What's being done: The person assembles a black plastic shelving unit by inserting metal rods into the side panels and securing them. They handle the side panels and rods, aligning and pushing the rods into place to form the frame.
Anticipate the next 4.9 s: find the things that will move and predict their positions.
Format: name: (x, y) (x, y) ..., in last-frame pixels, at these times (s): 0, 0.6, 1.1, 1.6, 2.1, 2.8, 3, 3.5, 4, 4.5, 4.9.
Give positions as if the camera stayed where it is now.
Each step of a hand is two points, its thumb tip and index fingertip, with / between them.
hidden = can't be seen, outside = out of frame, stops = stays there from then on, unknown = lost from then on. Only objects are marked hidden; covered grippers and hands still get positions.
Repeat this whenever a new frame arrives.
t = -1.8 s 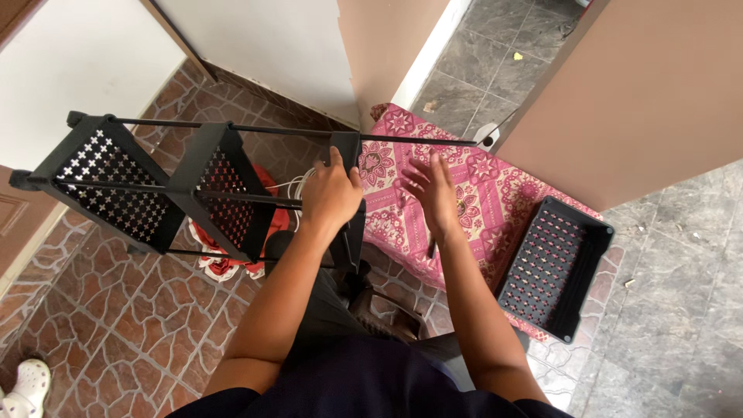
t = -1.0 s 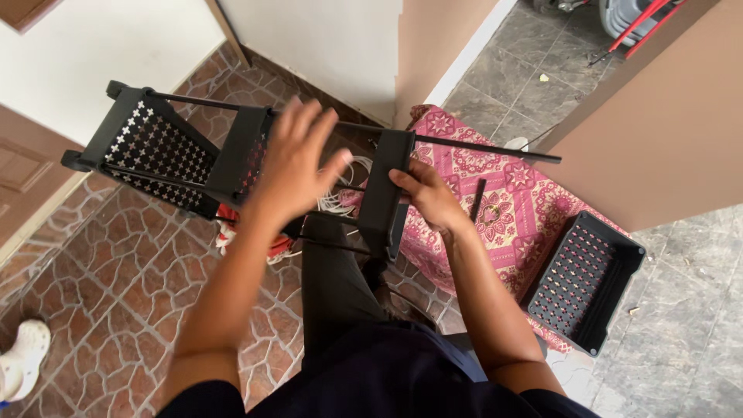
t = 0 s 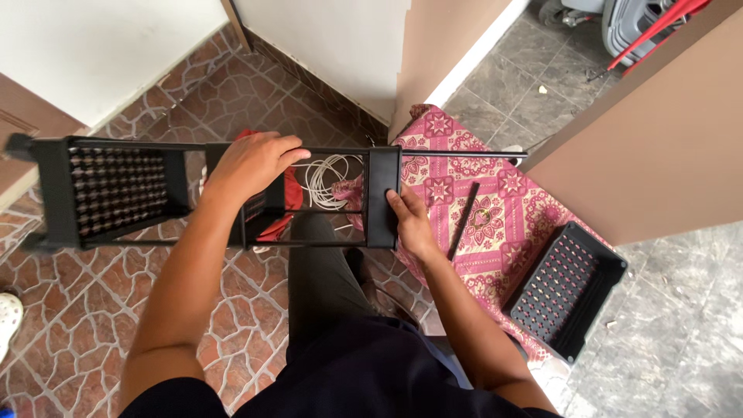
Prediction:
black plastic shelving unit: (226, 194) (223, 205) (230, 201) (233, 202) (196, 210) (146, 232) (150, 233) (139, 239) (123, 238) (123, 237) (123, 230)
black metal rod: (464, 153) (462, 159) (464, 175) (462, 179) (443, 158) (395, 157) (392, 150) (390, 142) (384, 143) (391, 145) (393, 141)
left hand: (304, 152)/(295, 145) (378, 183)/(371, 138) (415, 202)/(406, 161) (415, 201)/(408, 161) (385, 180)/(370, 152) (343, 184)/(329, 156) (340, 179)/(329, 150) (333, 167)/(323, 143) (325, 157)/(320, 154) (331, 176)/(314, 158) (332, 157)/(340, 139)
right hand: (391, 193)/(383, 183) (393, 199)/(383, 191) (460, 183)/(437, 186) (500, 179)/(493, 186) (485, 156)/(488, 149) (417, 149)/(430, 153) (413, 142)/(428, 160) (413, 132)/(410, 137) (383, 143)/(396, 155) (379, 161)/(392, 148) (397, 153)/(409, 140)

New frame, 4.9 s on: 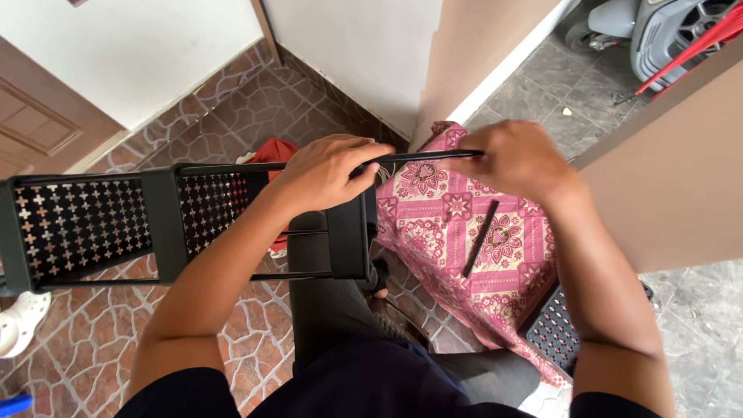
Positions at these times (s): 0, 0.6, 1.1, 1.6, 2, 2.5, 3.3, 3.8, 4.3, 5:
black metal rod: (435, 156) (454, 167) (447, 162) (445, 165) (435, 168) (432, 168) (438, 172) stops
left hand: (379, 167)/(387, 150) (393, 178)/(411, 162) (406, 186)/(413, 147) (403, 172)/(408, 163) (399, 176)/(405, 167) (400, 183)/(405, 168) (403, 185)/(408, 171) (399, 187)/(404, 174) (396, 181)/(399, 172) (398, 182)/(398, 175)
right hand: (440, 167)/(450, 156) (485, 154)/(492, 184) (480, 157)/(483, 184) (475, 166)/(468, 163) (440, 178)/(432, 171) (439, 182)/(427, 163) (453, 180)/(442, 171) (444, 178)/(446, 192) (444, 180)/(436, 169) (453, 172)/(458, 189)

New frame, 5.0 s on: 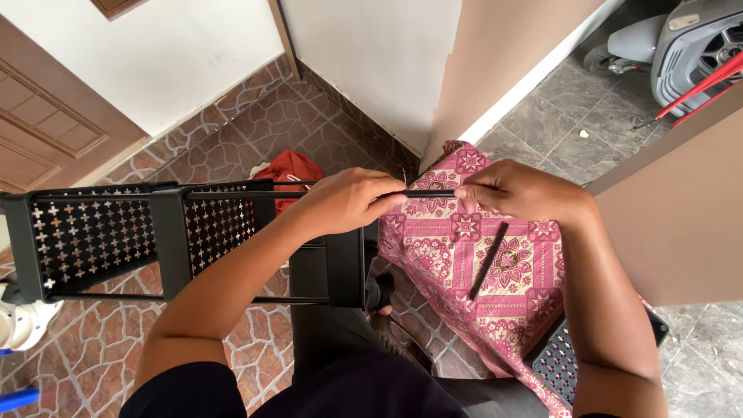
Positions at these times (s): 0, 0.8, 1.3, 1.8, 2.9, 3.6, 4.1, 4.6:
black metal rod: (443, 193) (445, 187) (444, 188) (445, 185) (454, 184) stops
right hand: (457, 193)/(461, 209) (463, 195)/(454, 184) (466, 190)/(473, 196) (466, 190)/(464, 181) (470, 191)/(470, 177) (482, 188)/(488, 191) (483, 192)/(485, 190) (484, 186)/(497, 198)

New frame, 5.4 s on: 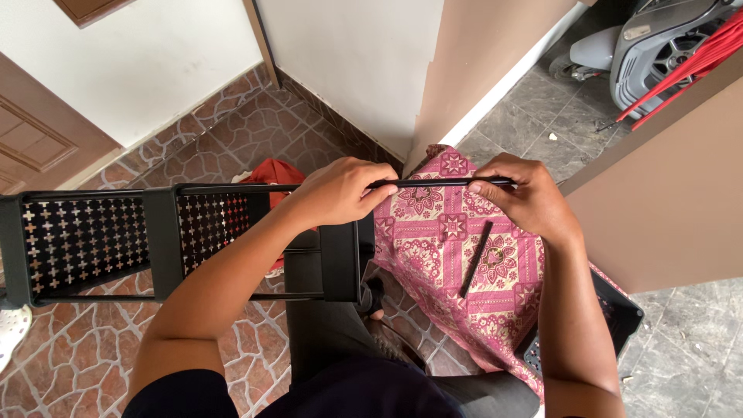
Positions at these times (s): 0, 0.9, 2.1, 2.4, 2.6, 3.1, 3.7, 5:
black plastic shelving unit: (174, 244) (175, 241) (177, 239) (175, 239) (175, 239) (175, 241) (173, 242) (188, 251)
right hand: (471, 190)/(471, 183) (472, 190)/(472, 186) (477, 189)/(476, 182) (480, 188)/(480, 179) (481, 183)/(487, 192) (478, 188)/(481, 182) (485, 179)/(486, 189) (479, 165)/(485, 168)

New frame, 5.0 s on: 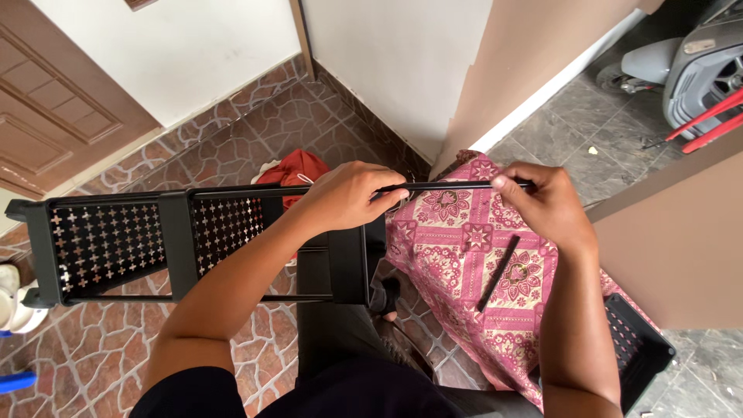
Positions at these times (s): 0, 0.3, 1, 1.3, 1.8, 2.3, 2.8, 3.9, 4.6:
black plastic shelving unit: (189, 245) (197, 249) (209, 255) (207, 255) (207, 253) (206, 253) (207, 252) (204, 251) (205, 242)
black metal rod: (460, 186) (463, 177) (460, 168) (461, 167) (462, 167) (462, 171) (461, 170) (464, 175) (473, 178)
left hand: (404, 195)/(404, 188) (403, 191)/(399, 183) (404, 186)/(399, 176) (404, 186)/(400, 176) (404, 185)/(399, 177) (407, 185)/(402, 180) (405, 187)/(400, 179) (411, 190)/(409, 179) (419, 189)/(416, 180)
right hand: (495, 184)/(501, 187) (492, 170)/(502, 182) (487, 162)/(489, 163) (487, 164)/(488, 162) (489, 167)/(490, 160) (495, 163)/(507, 175) (492, 163)/(494, 166) (495, 174)/(484, 169) (507, 173)/(516, 189)

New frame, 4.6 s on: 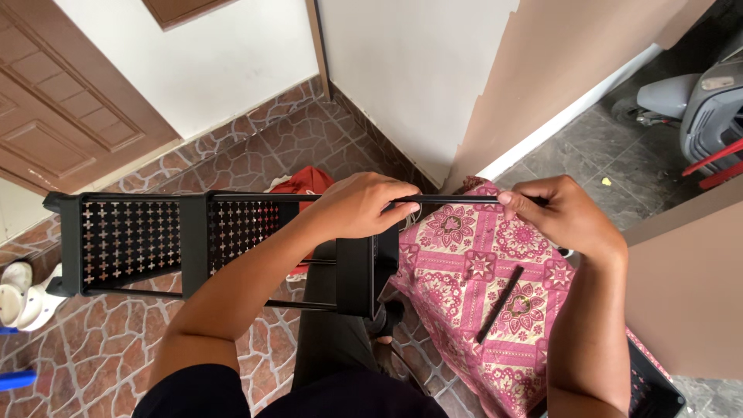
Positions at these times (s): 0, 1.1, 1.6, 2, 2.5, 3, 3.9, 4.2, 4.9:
black plastic shelving unit: (207, 246) (203, 244) (201, 244) (199, 233) (203, 228) (202, 231) (242, 217) (265, 206) (293, 204)
black metal rod: (471, 200) (489, 223) (492, 228) (490, 239) (497, 252) (499, 256) (605, 297) (493, 312) (485, 298)
left hand: (417, 208)/(415, 199) (427, 225)/(421, 219) (428, 229)/(430, 218) (430, 235)/(426, 228) (432, 239)/(429, 234) (437, 248)/(441, 234) (464, 249)/(456, 236) (477, 251)/(469, 243) (497, 254)/(489, 246)
right hand: (504, 197)/(514, 214) (525, 233)/(528, 235) (523, 247)/(529, 236) (528, 250)/(532, 251) (530, 271)/(535, 264) (533, 273)/(536, 266) (631, 290)/(617, 279) (505, 295)/(508, 287) (464, 294)/(494, 300)

